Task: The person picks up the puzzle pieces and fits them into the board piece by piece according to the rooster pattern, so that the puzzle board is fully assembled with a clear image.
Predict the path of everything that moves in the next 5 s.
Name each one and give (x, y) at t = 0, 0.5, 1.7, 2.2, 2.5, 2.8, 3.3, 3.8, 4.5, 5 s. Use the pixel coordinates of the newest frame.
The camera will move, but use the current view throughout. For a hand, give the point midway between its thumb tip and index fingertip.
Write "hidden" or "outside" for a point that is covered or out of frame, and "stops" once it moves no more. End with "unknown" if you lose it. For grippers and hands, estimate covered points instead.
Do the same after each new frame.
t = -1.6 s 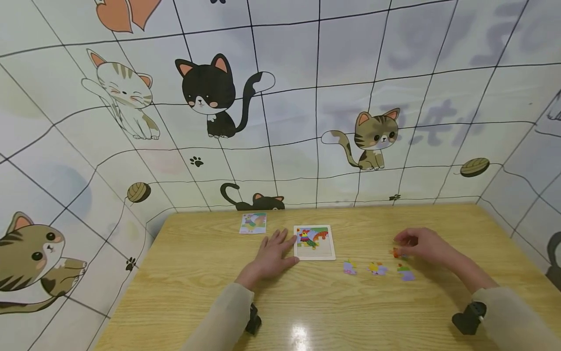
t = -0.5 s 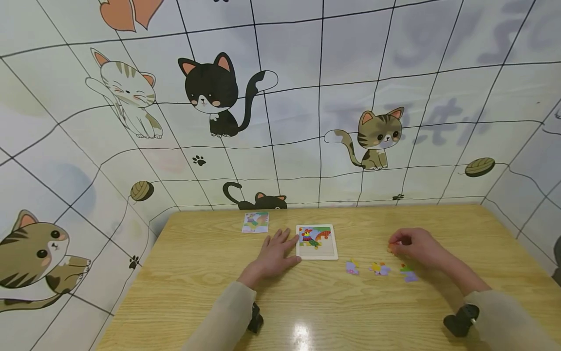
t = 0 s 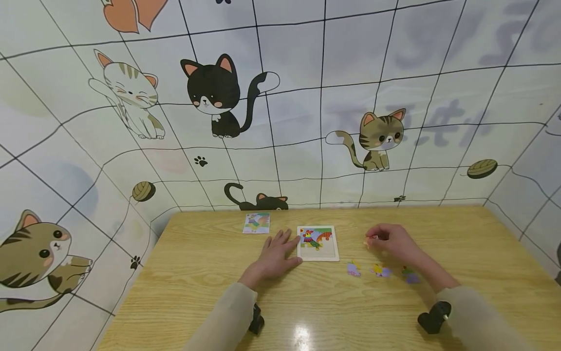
orange and red puzzle piece: (371, 242) (347, 241) (322, 239) (321, 240) (323, 240) stops
right hand: (371, 240) (346, 239) (326, 238) (326, 240) (329, 236) (331, 240) (331, 243) (330, 243) (332, 242) (353, 243)

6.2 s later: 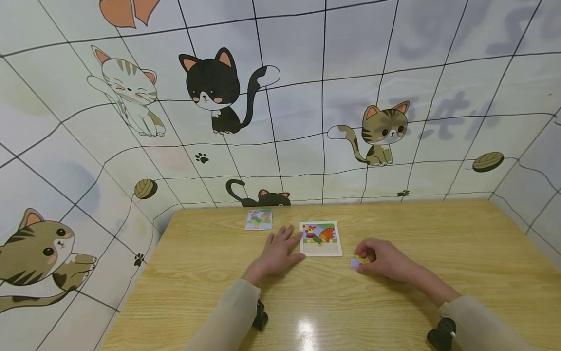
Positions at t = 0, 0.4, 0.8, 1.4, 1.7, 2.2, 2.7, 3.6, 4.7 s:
purple puzzle piece with yellow tip: (357, 262) (357, 262) (346, 259) (316, 246) (311, 246) stops
right hand: (360, 264) (361, 260) (350, 255) (321, 241) (316, 242) (314, 244) stops

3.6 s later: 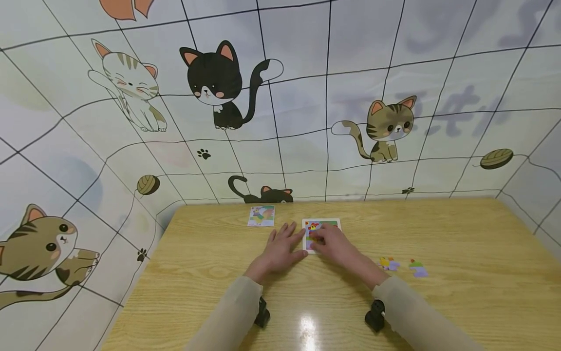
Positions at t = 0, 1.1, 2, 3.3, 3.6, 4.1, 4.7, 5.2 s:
yellow and purple puzzle piece: (389, 263) (389, 263) (389, 263) (387, 262) (388, 259) (384, 258) (361, 249) (333, 241)
right hand: (314, 242) (315, 242) (372, 246) (388, 263) (389, 261) (388, 256) (364, 247) (339, 239)

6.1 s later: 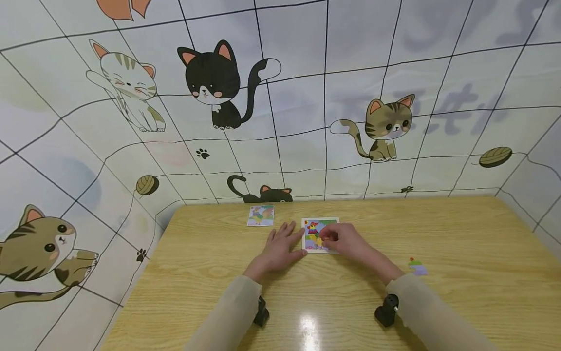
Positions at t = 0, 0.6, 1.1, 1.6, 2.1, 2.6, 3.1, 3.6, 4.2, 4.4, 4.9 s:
green and purple puzzle piece: (417, 267) (417, 267) (417, 267) (417, 267) (417, 267) (417, 267) (417, 267) (419, 262) (416, 259) (415, 260) (388, 261)
right hand: (324, 241) (323, 243) (323, 244) (324, 246) (331, 244) (384, 243) (414, 257) (417, 261) (415, 260) (413, 260) (389, 257)

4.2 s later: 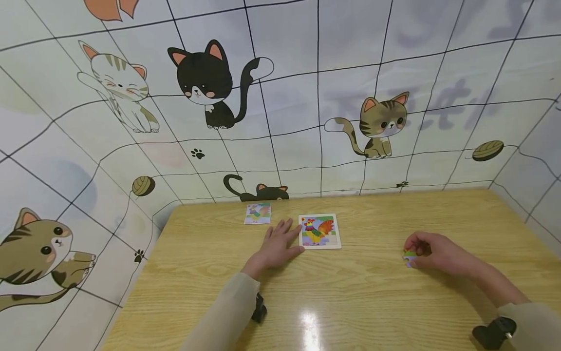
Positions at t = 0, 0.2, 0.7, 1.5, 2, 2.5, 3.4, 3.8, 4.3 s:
green and purple puzzle piece: (410, 256) (409, 257) (382, 258) (341, 241) (332, 240) stops
right hand: (410, 256) (408, 256) (385, 254) (346, 237) (335, 237) stops

